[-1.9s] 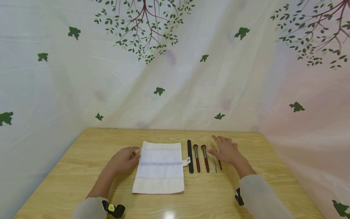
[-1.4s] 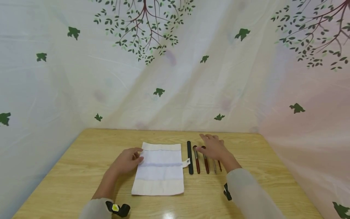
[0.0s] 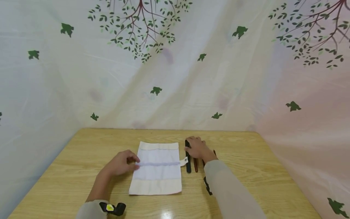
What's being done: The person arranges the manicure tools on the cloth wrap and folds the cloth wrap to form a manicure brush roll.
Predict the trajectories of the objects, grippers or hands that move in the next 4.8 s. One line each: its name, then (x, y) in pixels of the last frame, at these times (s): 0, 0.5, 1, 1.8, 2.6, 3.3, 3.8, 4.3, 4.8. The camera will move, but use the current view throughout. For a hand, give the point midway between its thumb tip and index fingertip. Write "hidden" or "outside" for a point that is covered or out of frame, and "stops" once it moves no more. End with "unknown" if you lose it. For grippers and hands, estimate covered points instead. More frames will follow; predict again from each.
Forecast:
black nail file: (188, 157) (189, 156) (189, 156) (189, 155) (190, 151) (187, 140) (162, 139) (151, 143) (148, 142)
right hand: (185, 143) (185, 143) (184, 142) (182, 139) (183, 133) (179, 121) (163, 120) (155, 123) (153, 123)

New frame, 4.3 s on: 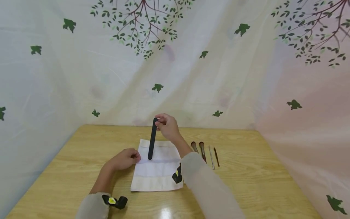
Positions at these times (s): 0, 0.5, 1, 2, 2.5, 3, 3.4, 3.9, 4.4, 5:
black nail file: (153, 139) (149, 139) (149, 142) (147, 143) (147, 143) (147, 143) (145, 148) (144, 151) (144, 152) (143, 156)
right hand: (156, 120) (154, 120) (155, 124) (152, 126) (152, 126) (152, 127) (150, 131) (148, 134) (148, 135) (146, 138)

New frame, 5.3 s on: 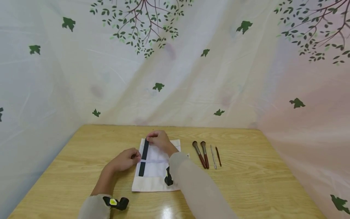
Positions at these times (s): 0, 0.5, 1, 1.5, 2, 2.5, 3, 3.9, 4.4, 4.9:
black nail file: (144, 158) (144, 161) (143, 163) (142, 163) (143, 169) stops
left hand: (141, 159) (141, 158) (141, 158) (140, 158) (141, 158) (143, 155) (151, 156) (152, 160) stops
right hand: (147, 138) (147, 142) (146, 145) (146, 144) (151, 137) (162, 134) (176, 131) (195, 145) (193, 149) (191, 151)

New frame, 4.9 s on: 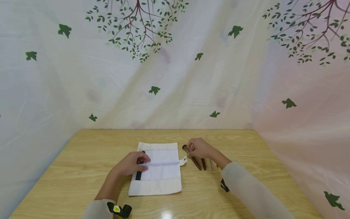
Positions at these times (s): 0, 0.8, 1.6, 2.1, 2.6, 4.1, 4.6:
red-handled makeup brush: (192, 157) (190, 158) (185, 149) (175, 142) (166, 142) (150, 145) (150, 147)
right hand: (188, 153) (187, 155) (182, 145) (171, 137) (163, 138) (149, 140) (150, 142)

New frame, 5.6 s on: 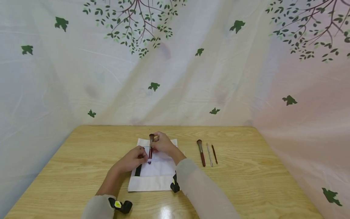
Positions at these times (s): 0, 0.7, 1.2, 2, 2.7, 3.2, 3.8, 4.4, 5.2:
red-handled makeup brush: (150, 149) (150, 155) (149, 160) (149, 164) stops
left hand: (147, 159) (147, 159) (147, 158) (147, 160) (148, 160) (147, 159) (147, 157) (153, 156) (154, 160)
right hand: (151, 139) (150, 145) (149, 149) (150, 151) (151, 153) (151, 152) (161, 139) (182, 133) (202, 138)

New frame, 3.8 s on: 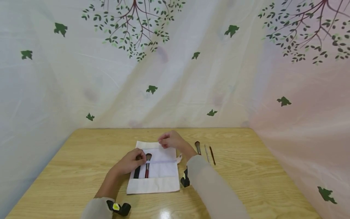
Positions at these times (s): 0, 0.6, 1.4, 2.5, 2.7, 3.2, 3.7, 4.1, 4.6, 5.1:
red-handled makeup brush: (199, 150) (199, 150) (199, 150) (195, 154) (195, 154) (189, 146) (176, 137) (166, 138) (160, 143) (158, 145)
left hand: (146, 160) (151, 159) stops
right hand: (159, 141) (180, 135) (200, 140) (191, 147) (190, 147) (185, 140) (172, 131) (164, 130) (159, 134) (158, 137)

